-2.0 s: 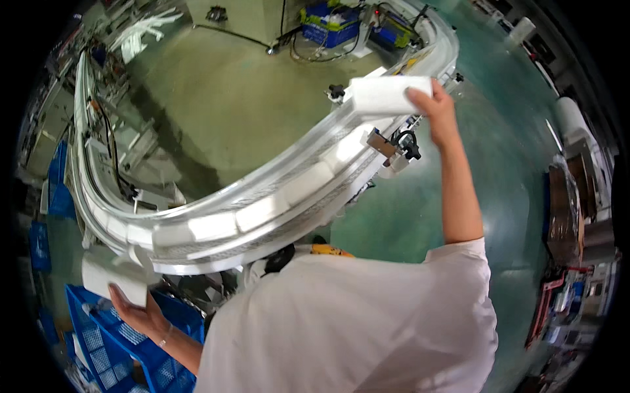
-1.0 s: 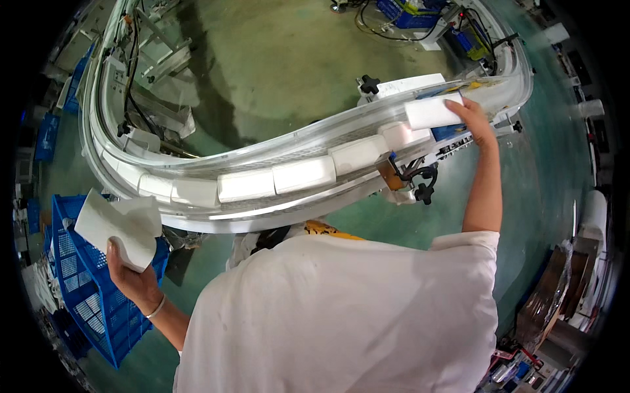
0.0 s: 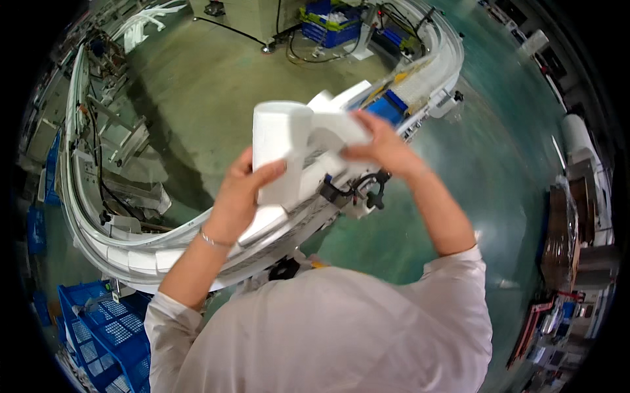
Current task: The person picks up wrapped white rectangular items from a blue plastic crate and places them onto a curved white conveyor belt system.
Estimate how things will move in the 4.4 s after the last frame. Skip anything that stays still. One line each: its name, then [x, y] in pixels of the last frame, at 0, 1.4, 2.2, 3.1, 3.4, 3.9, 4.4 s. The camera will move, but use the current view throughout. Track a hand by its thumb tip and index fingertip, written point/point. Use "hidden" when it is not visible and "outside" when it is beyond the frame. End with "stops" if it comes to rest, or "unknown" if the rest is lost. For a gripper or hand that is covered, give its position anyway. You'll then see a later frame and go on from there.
white paper roll: hidden hidden hidden [179, 325] [181, 321] [114, 346] [99, 338]
white paper roll: hidden hidden hidden [141, 327] [141, 327] [141, 327] [155, 309]
left hand: [280, 165]/[279, 150] [234, 354]/[227, 349] outside [180, 334]/[176, 326] [185, 332]/[181, 324] [116, 352]/[117, 336] [162, 310]/[162, 311]
right hand: [344, 157]/[343, 121] [288, 273]/[280, 271] [132, 357]/[130, 356] [114, 349]/[109, 344] [114, 349]/[109, 345] [119, 356]/[107, 342] [114, 356]/[103, 339]

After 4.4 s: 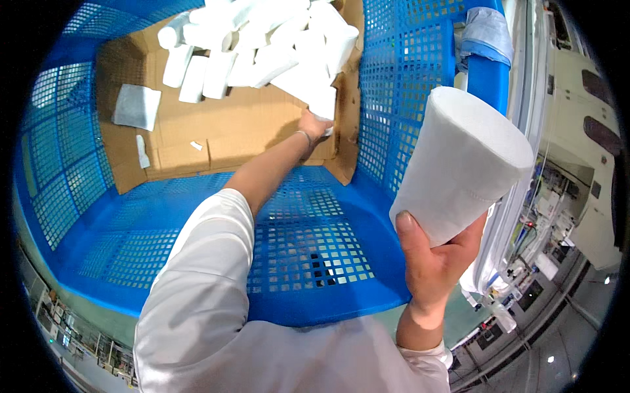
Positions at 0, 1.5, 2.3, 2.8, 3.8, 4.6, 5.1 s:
white paper roll: [461, 167] [364, 206] [376, 184] [455, 264] [374, 370] [391, 362] [425, 358]
white paper roll: [323, 105] [395, 144] [415, 136] [414, 278] [391, 381] [401, 361] [438, 354]
pair of white paper rolls: [229, 72] [215, 78] [232, 81] hidden [431, 386] [441, 383] [476, 354]
left hand: [333, 124]/[315, 111] [236, 84]/[216, 67] [245, 75]/[246, 69] unknown
right hand: [398, 218]/[453, 179] [368, 252]/[388, 195] [374, 239]/[401, 182] [481, 315]/[493, 250] outside/[381, 372] [388, 378]/[393, 359] [423, 374]/[430, 354]

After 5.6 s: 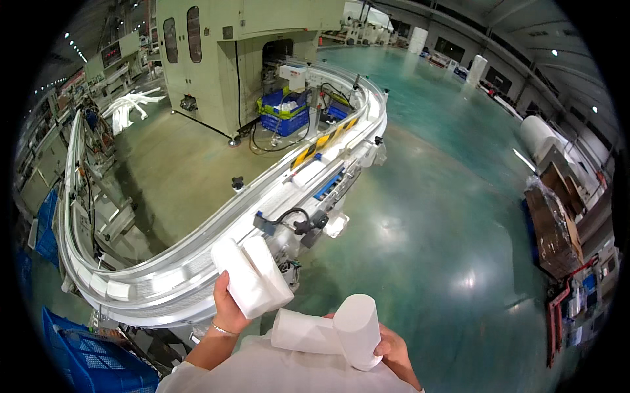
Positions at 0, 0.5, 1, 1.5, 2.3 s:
white paper roll: [358, 331] [412, 273] [408, 189] [377, 116] [344, 140]
white paper roll: [304, 332] [377, 274] [379, 188] [359, 123] hidden
pair of white paper rolls: [252, 276] [321, 221] [312, 171] [296, 162] [360, 138]
left hand: [222, 272]/[248, 257] [305, 216]/[312, 207] [298, 169]/[301, 165] [287, 165]/[283, 160] [364, 136]/[350, 140]
right hand: [376, 351]/[345, 323] [434, 279]/[401, 273] [421, 194]/[404, 190] [384, 120]/[374, 119] [346, 128]/[339, 130]

